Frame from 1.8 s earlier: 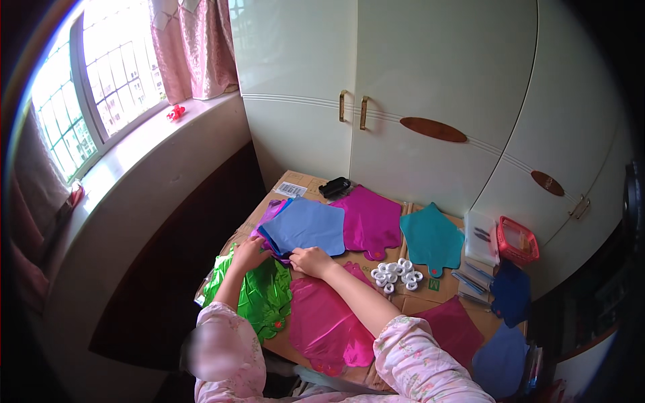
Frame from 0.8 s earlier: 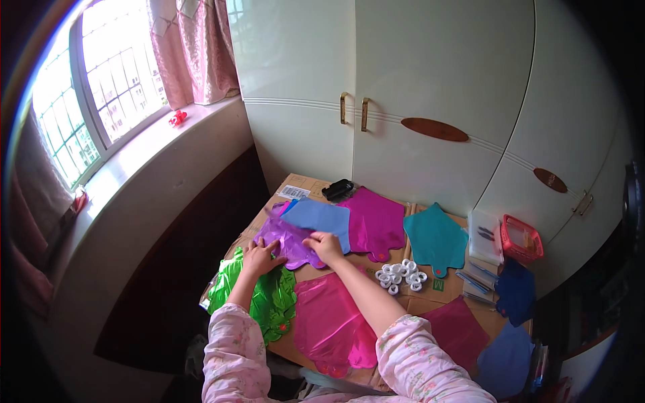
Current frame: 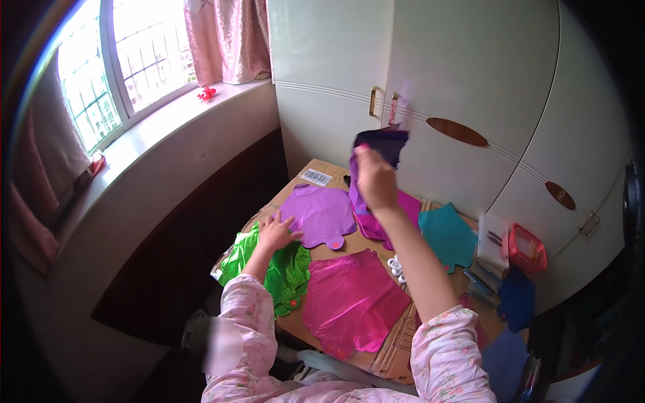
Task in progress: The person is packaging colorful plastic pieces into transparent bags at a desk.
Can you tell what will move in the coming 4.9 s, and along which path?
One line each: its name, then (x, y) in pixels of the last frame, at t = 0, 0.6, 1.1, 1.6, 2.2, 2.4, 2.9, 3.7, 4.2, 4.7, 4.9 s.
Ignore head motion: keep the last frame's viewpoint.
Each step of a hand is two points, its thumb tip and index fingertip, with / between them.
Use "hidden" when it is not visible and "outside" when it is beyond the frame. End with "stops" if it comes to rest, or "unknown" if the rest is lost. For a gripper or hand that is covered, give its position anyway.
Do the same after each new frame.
stack of star foil balloons with light blue top: (375, 166) (262, 264) (264, 265) (267, 260) (434, 206) (508, 246) (448, 340) (442, 340) (449, 338) stops
green star foil balloon: (270, 266) (270, 266) (270, 266) (263, 296) (443, 194) (513, 245) hidden hidden hidden hidden hidden
left hand: (302, 235)/(293, 216) (249, 280)/(246, 263) (229, 284)/(227, 273) (256, 303)/(245, 286) (259, 297)/(242, 275) (335, 309)/(328, 279) (417, 344)/(423, 335) (416, 349)/(422, 340) (401, 368)/(410, 349) (411, 384)/(434, 373) (414, 387)/(434, 375)
right hand: (360, 158)/(357, 151) (274, 310)/(277, 309) (267, 303)/(269, 300) (269, 289)/(266, 283) (480, 202)/(480, 200) (528, 264)/(533, 258) (411, 378)/(418, 372) (475, 339)/(486, 330) (547, 396)/(558, 382) unknown

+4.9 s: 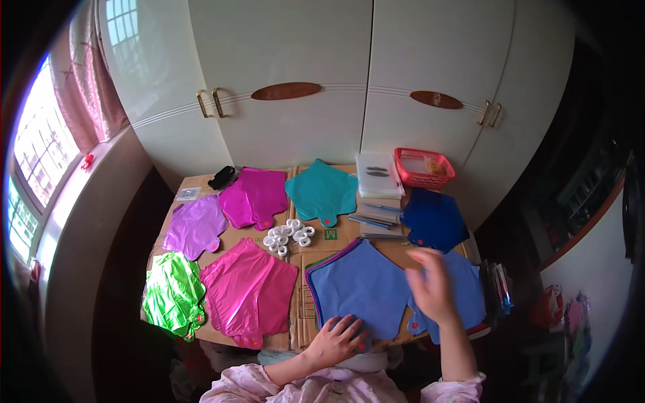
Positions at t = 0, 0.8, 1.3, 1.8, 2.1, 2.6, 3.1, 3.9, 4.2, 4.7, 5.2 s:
stack of star foil balloons with light blue top: (360, 290) (344, 310) (345, 310) (344, 308) (349, 314) (348, 319) (348, 317) (347, 317) (347, 316) (349, 301) (342, 283)
left hand: (356, 350)/(368, 331) (329, 370)/(335, 355) (351, 353)/(364, 359) (337, 345)/(357, 358) (347, 360)/(351, 366) (339, 351)/(355, 364) (340, 353)/(359, 363) (347, 353)/(364, 363) (348, 354)/(361, 364) (351, 342)/(357, 350) (348, 323)/(355, 330)
right hand: (414, 282)/(418, 265) (368, 274)/(372, 265) (368, 279)/(372, 268) (368, 283)/(376, 276) (363, 269)/(370, 259) (353, 262)/(357, 266) (354, 263)/(356, 265) (351, 260)/(357, 262) (349, 261)/(356, 263) (346, 247)/(353, 249) (339, 254)/(344, 246)

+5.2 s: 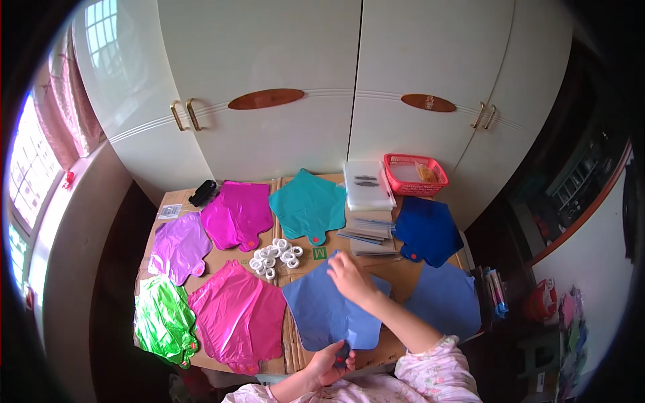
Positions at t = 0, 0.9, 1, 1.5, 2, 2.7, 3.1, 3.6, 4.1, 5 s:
stack of star foil balloons with light blue top: (334, 304) (338, 308) (337, 308) (338, 306) (343, 307) stops
left hand: (342, 342)/(349, 348) (308, 319)/(311, 315) (307, 310)/(304, 305) (306, 306)/(295, 304) (316, 309)/(309, 304) (324, 306)/(319, 304) (332, 310)/(328, 299) (336, 310)/(331, 301) (326, 310)/(324, 289) (331, 316)/(327, 287)
right hand: (329, 273)/(333, 265) (330, 292)/(329, 271) (329, 292)/(328, 270) (328, 294)/(322, 278) (327, 296)/(318, 277) (326, 297)/(321, 279) (330, 297)/(323, 281) (334, 286)/(339, 281) (336, 285)/(341, 284) (338, 283)/(343, 279)

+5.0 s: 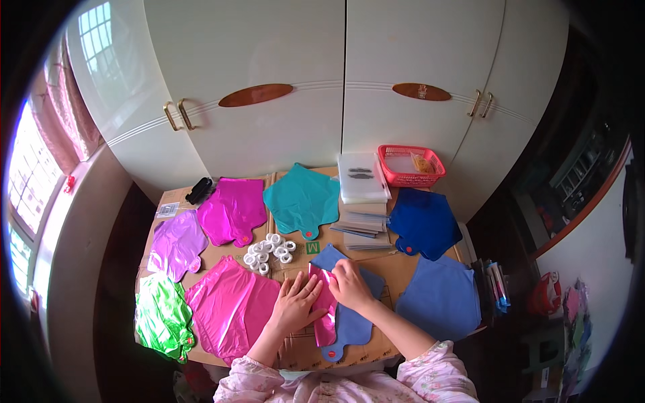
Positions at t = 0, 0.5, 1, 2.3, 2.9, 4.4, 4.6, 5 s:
left hand: (325, 311)/(320, 282) (320, 303)/(318, 278) (313, 287)/(315, 265) (321, 345)/(318, 291) (325, 326)/(312, 282) (329, 338)/(336, 293) stops
right hand: (331, 278)/(335, 273) (328, 303)/(328, 288) (328, 305)/(327, 288) (332, 341)/(330, 286) (331, 343)/(329, 287) (341, 279)/(349, 266) (358, 284)/(367, 271) (360, 310)/(377, 302)

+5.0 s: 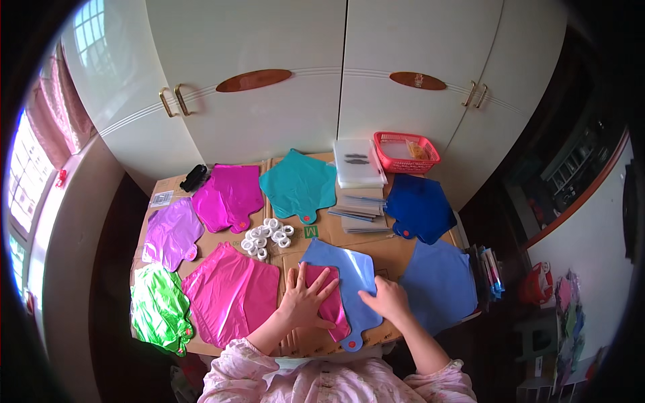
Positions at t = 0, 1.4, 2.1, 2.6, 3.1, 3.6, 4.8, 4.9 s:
left hand: (332, 325)/(336, 279) (328, 312)/(321, 281) (318, 278)/(313, 277) (319, 281)/(312, 278) (318, 280)/(312, 276) (332, 289)/(341, 271) (340, 291)/(334, 247) (341, 291)/(335, 247)
right hand: (360, 293)/(376, 286) (341, 316)/(340, 296) (340, 315)/(339, 297) (341, 315)/(339, 299) (341, 316)/(339, 299) (342, 317)/(339, 299) (346, 268)/(347, 265) (345, 268)/(348, 261)

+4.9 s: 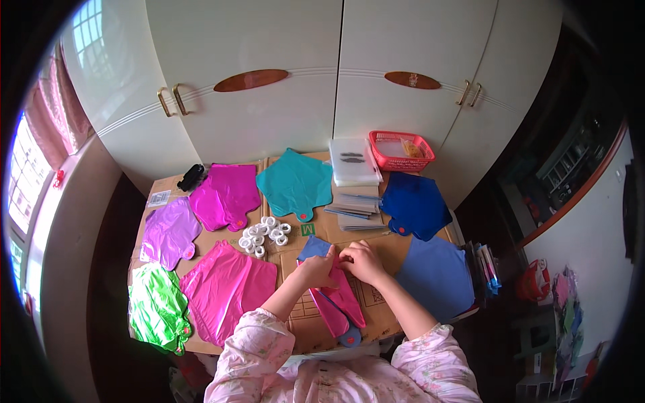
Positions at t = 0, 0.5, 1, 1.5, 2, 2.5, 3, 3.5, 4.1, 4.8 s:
left hand: (337, 288)/(330, 246) (334, 289)/(327, 245) (333, 289)/(326, 245) (335, 290)/(326, 246) (339, 288)/(339, 279) (329, 271)/(326, 258) (308, 277)/(286, 254) (312, 290)/(305, 274) (306, 279)/(285, 253) (316, 294)/(301, 285)
right hand: (340, 266)/(342, 259) (351, 305)/(359, 288) (357, 320)/(360, 300) (336, 304)/(334, 297) (336, 305)/(332, 293) (336, 304)/(329, 291) (336, 305)/(328, 293) (336, 305)/(327, 293) (336, 305)/(326, 294) (335, 307)/(329, 300)

